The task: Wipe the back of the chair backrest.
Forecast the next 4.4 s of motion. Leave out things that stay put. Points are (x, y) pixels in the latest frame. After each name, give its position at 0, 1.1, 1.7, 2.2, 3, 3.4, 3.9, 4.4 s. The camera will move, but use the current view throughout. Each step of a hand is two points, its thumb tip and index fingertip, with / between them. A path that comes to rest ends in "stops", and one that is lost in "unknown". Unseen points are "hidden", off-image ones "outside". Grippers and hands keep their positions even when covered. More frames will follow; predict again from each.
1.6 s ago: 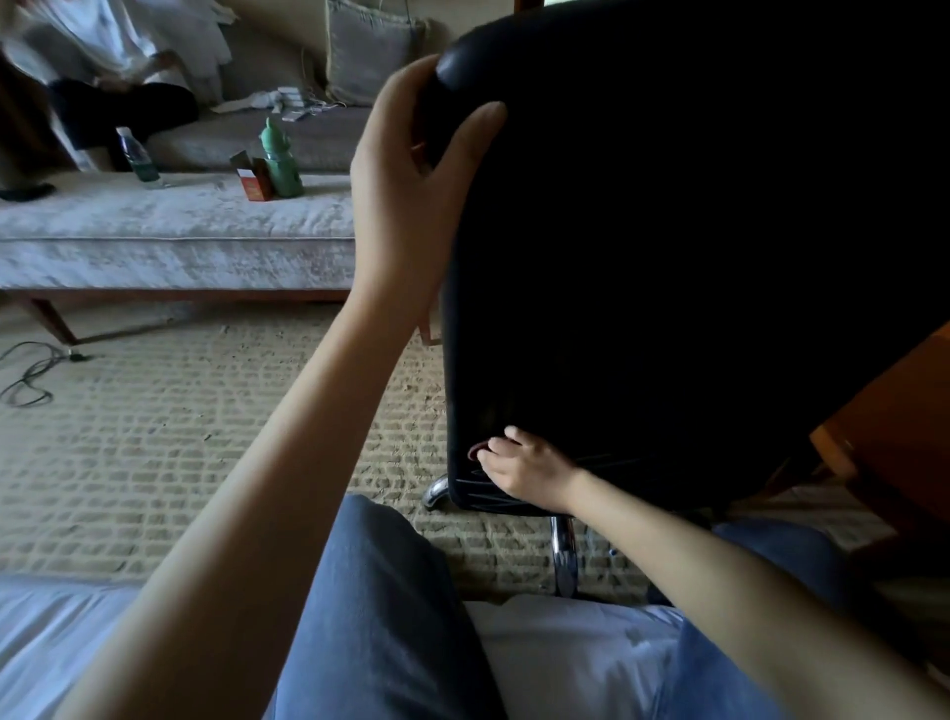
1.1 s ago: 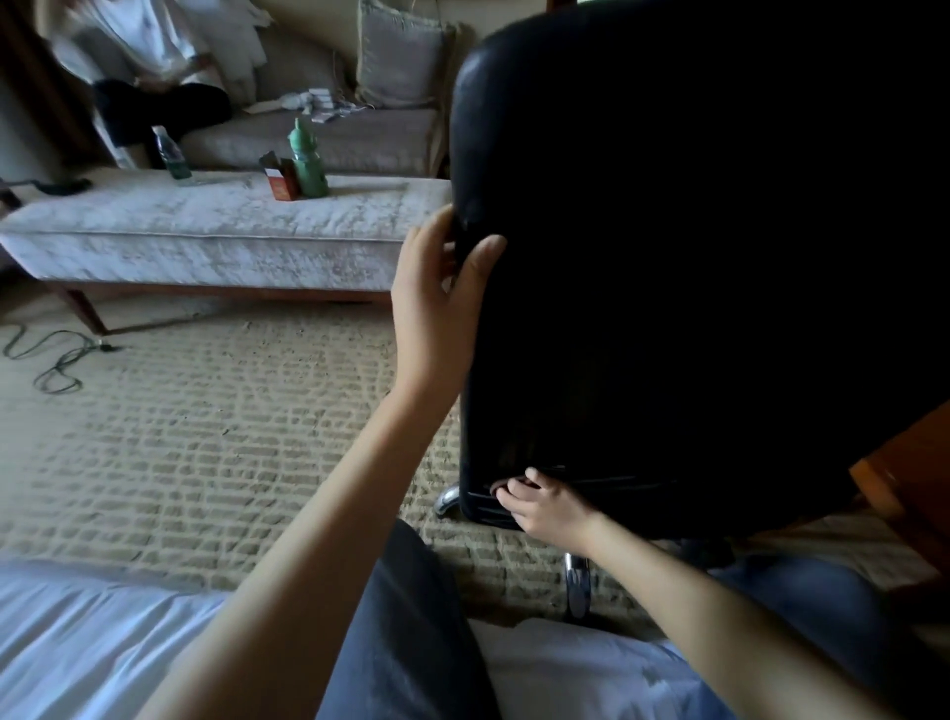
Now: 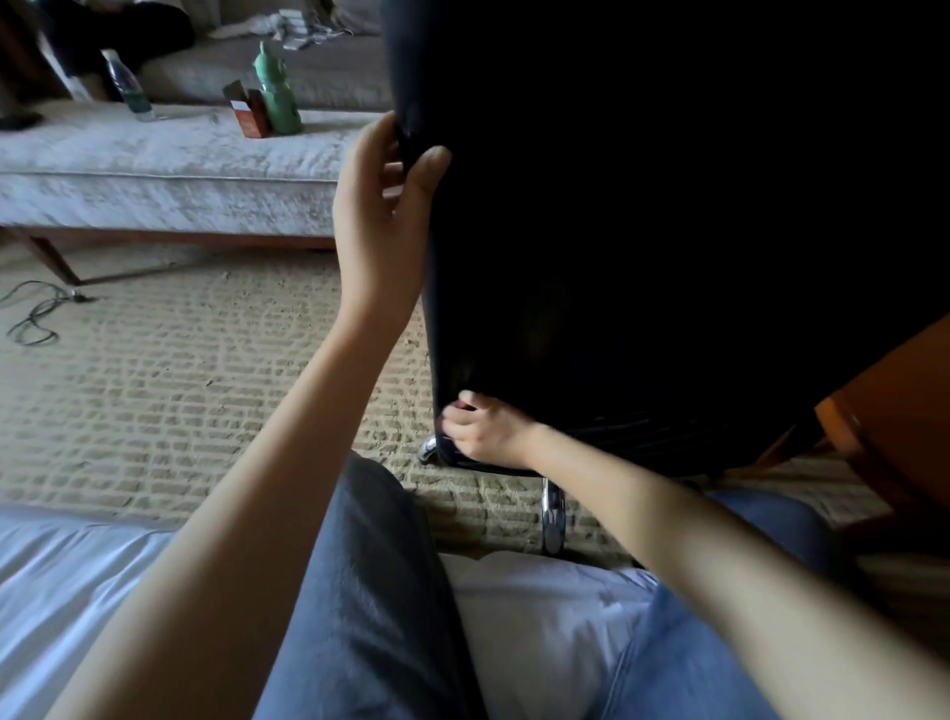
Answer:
black swivel office chair: (631, 230) (645, 224) (650, 253) (640, 254) (651, 249) (670, 255) (664, 251) (625, 235)
dark brown cleaning cloth: (459, 408) (666, 449) (464, 452) (468, 480) (429, 427) (447, 322) (481, 493) (452, 412)
left hand: (432, 154)/(415, 128) (440, 247)/(412, 232) (495, 313)/(458, 307) (487, 321)/(464, 302) (435, 435)/(446, 432) (451, 342)/(458, 324) (484, 489)/(496, 475) (467, 422)/(472, 420)
right hand: (490, 438)/(511, 453) (677, 452)/(666, 422) (477, 447)/(475, 436) (477, 473)/(473, 472) (496, 413)/(479, 407) (526, 335)/(474, 283) (640, 367)/(624, 340) (558, 336)/(533, 339)

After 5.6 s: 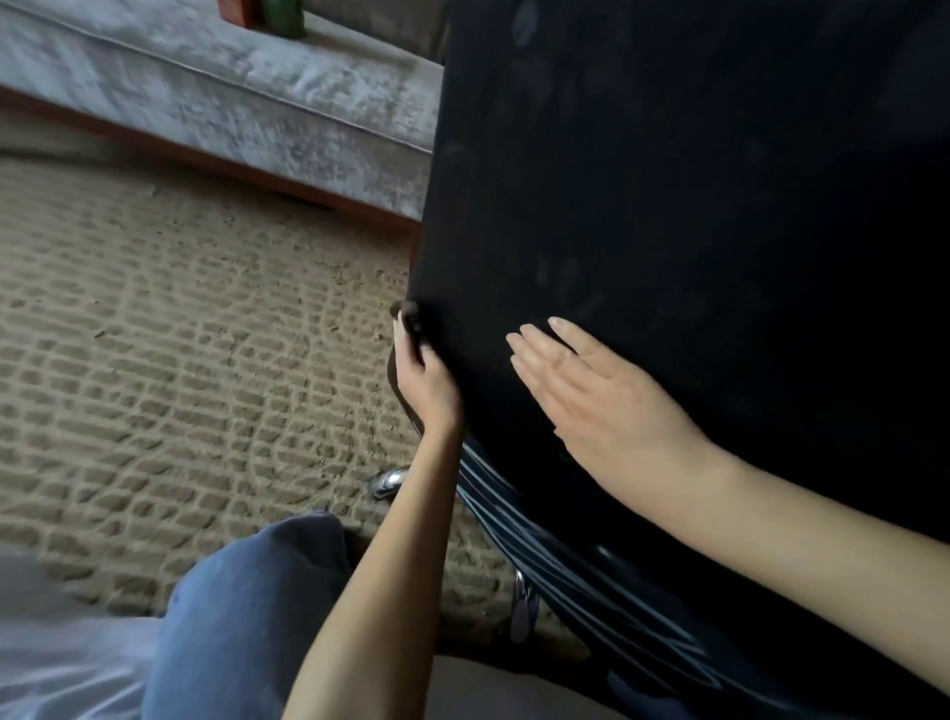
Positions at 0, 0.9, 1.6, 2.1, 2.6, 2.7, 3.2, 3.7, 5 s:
black swivel office chair: (661, 312) (651, 318) (645, 322) (773, 363) (819, 391) (855, 400) (948, 458) (929, 455) (834, 458)
dark brown cleaning cloth: (410, 322) (414, 427) (422, 414) (481, 417) (591, 497) (548, 460) (692, 600) (602, 573) (740, 656)
left hand: (421, 341)/(406, 315) (424, 445)/(438, 439) (432, 437)/(438, 425) (501, 441)/(483, 409) (617, 541)/(582, 488) (561, 492)/(532, 446) (710, 635)/(668, 573) (630, 611)/(615, 566) (762, 711)/(727, 636)
right hand: (541, 417)/(506, 350) (530, 418)/(494, 358) (522, 398)/(495, 346) (804, 473)/(742, 409) (875, 599)/(792, 494) (920, 635)/(837, 560) outside outside (947, 674)/(927, 605)

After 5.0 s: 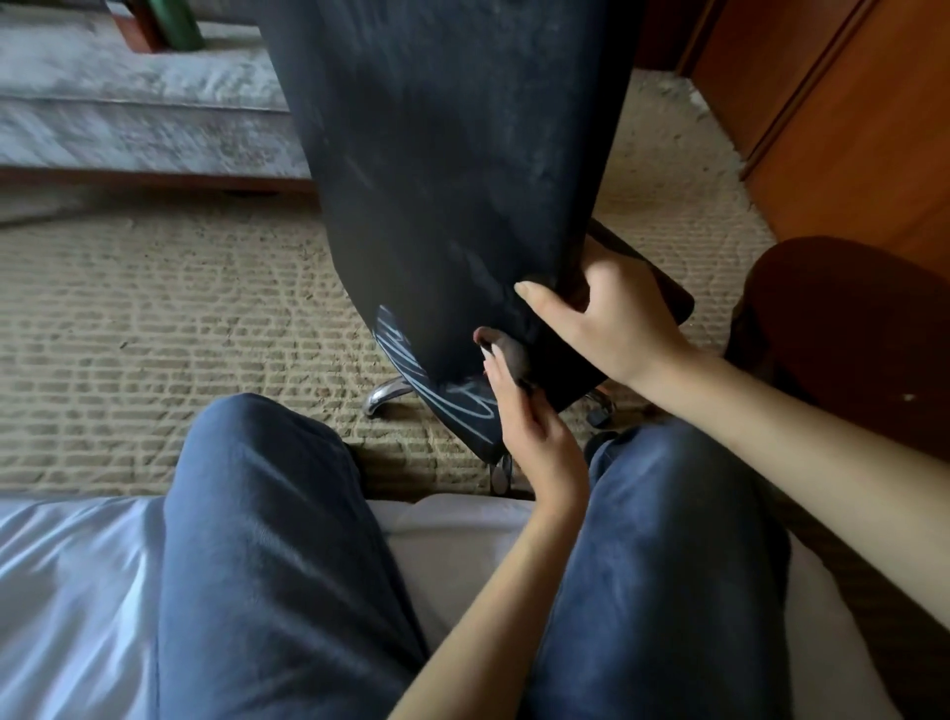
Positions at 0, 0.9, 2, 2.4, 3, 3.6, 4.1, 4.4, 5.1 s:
black swivel office chair: (460, 186) (472, 169) (475, 180) (477, 184) (479, 185) (491, 173) (503, 189) stops
dark brown cleaning cloth: (506, 355) (472, 341) (487, 420) (478, 379) (465, 391) (449, 387) (432, 388) (421, 322) (391, 312)
left hand: (529, 386)/(493, 344) (497, 373)/(471, 334) (503, 438)/(489, 405) (496, 405)/(503, 389) (487, 395)/(489, 388) (462, 393)/(460, 386) (443, 394)/(438, 386) (434, 338)/(416, 318) (409, 327)/(393, 310)
right hand: (522, 277)/(535, 256) (597, 215)/(562, 224) (590, 236)/(571, 257) (584, 244)/(570, 271) (584, 265)/(575, 284) (584, 286)/(581, 274) (535, 355)/(558, 355) (532, 358)/(556, 375) (527, 358)/(550, 385)

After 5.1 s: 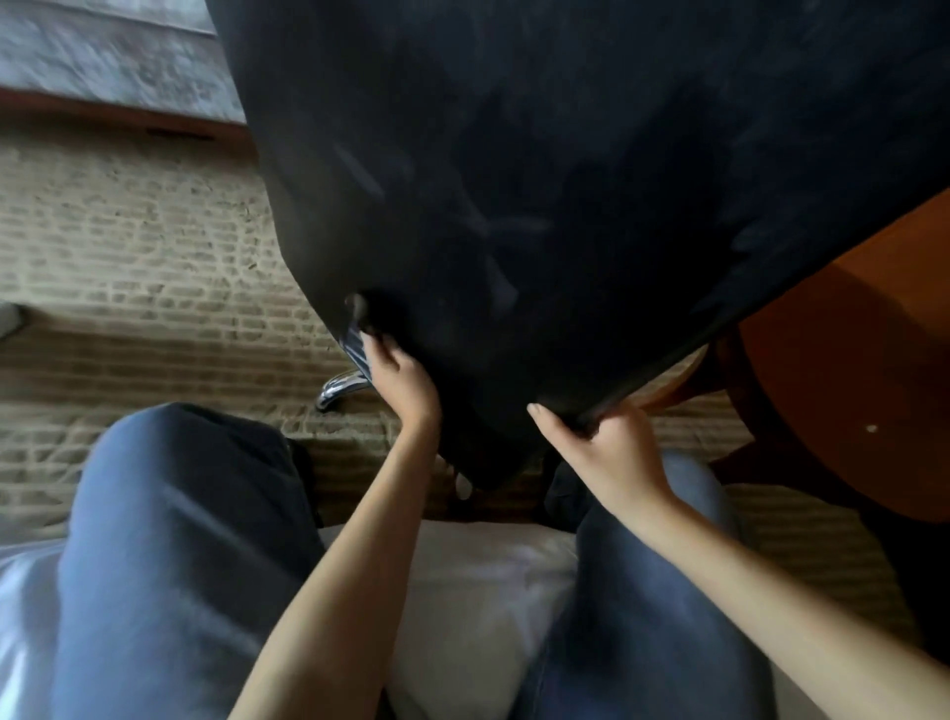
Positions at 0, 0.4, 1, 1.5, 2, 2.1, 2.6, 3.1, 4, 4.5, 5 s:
black swivel office chair: (534, 193) (548, 196) (554, 209) (526, 189) (506, 155) (494, 151) (491, 163) (482, 190) (501, 193) (521, 168) (569, 209)
dark brown cleaning cloth: (361, 316) (344, 317) (370, 392) (376, 207) (499, 106) (365, 10) (660, 348) (719, 204) hidden hidden hidden
left hand: (382, 336)/(362, 313) (347, 326)/(346, 317) (365, 383)/(368, 380) (403, 257)/(368, 213) (492, 217)/(452, 120) (379, 69)/(324, 13) (664, 401)/(730, 375) (719, 265)/(714, 258) (488, 430)/(487, 428) (547, 432)/(512, 434) unknown
right hand: (537, 405)/(559, 435) (543, 405)/(581, 449) (548, 413)/(573, 445) (533, 405)/(562, 427) (545, 417)/(555, 388) (532, 421)/(544, 380) (549, 420)/(551, 396) (573, 446)/(576, 437) (523, 237)/(553, 201) (623, 278)/(616, 202) (668, 281)/(695, 239)

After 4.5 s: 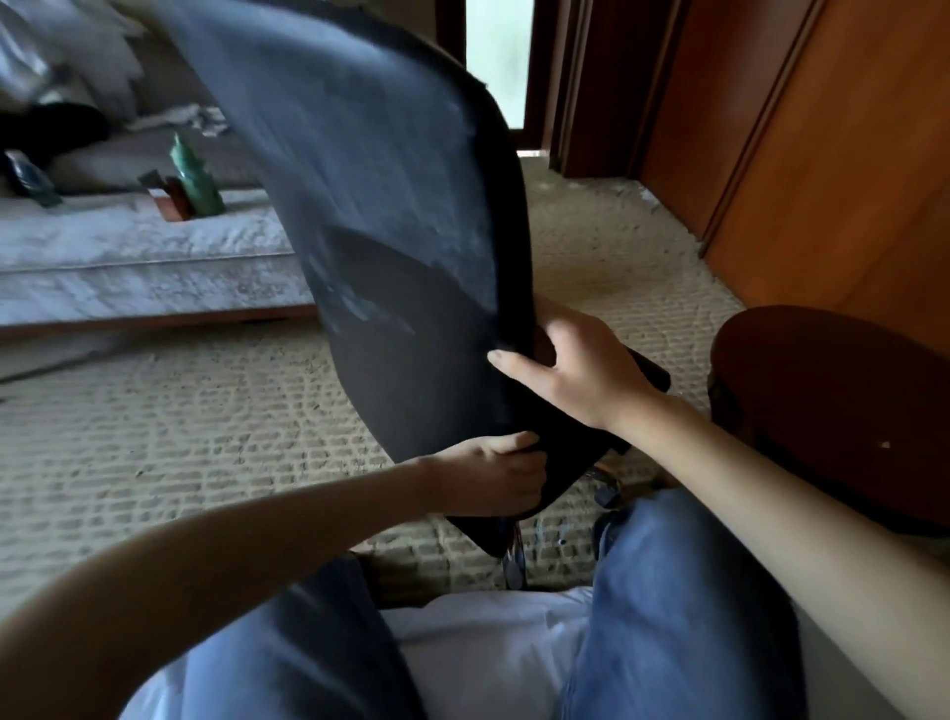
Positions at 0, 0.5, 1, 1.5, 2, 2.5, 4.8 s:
black swivel office chair: (430, 304) (450, 318) (464, 297) (485, 297) (490, 303) (494, 287) (515, 264)
dark brown cleaning cloth: hidden (563, 96) (641, 276) (400, 85) (292, 199) (327, 253) hidden
left hand: (521, 469)/(504, 482) (560, 106)/(600, 78) (608, 295)/(670, 276) (411, 156)/(385, 85) (326, 223)/(293, 185) (344, 287)/(322, 252) unknown
right hand: (493, 346)/(493, 309) (506, 342)/(532, 318) (605, 329)/(603, 303) (696, 300)/(690, 291) (708, 307)/(706, 299) (722, 299)/(717, 294) unknown

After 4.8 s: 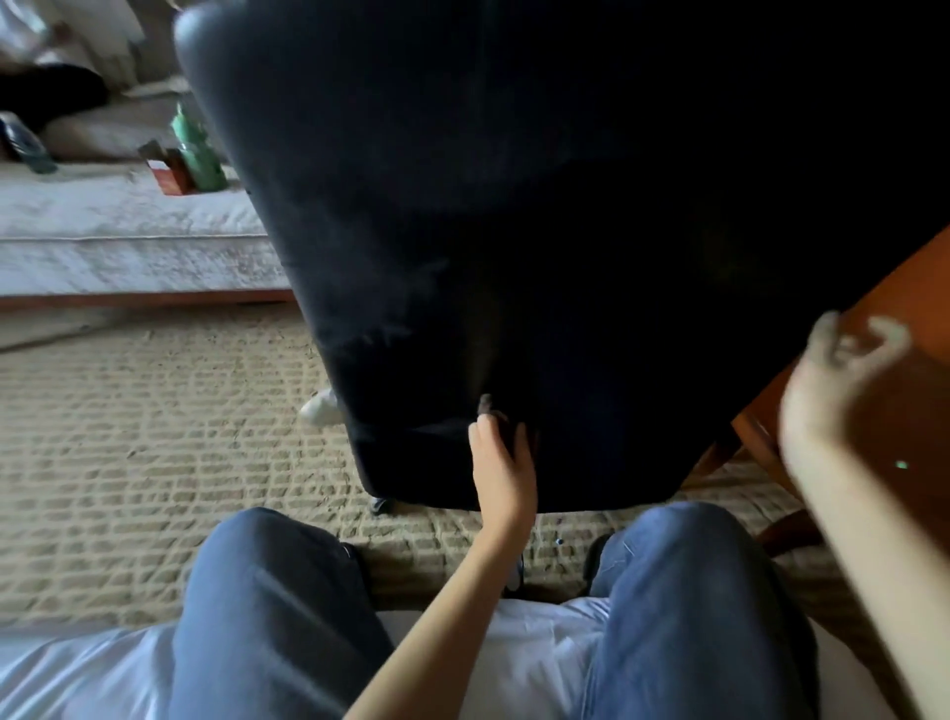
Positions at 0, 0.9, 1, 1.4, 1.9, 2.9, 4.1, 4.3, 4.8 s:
black swivel office chair: (534, 260) (587, 301) (584, 302) (586, 292) (594, 301) (644, 356) (673, 282) (666, 271) (661, 272)
dark brown cleaning cloth: hidden (509, 328) (482, 365) (447, 325) (511, 179) (757, 362) (750, 358) (727, 372) (737, 358)

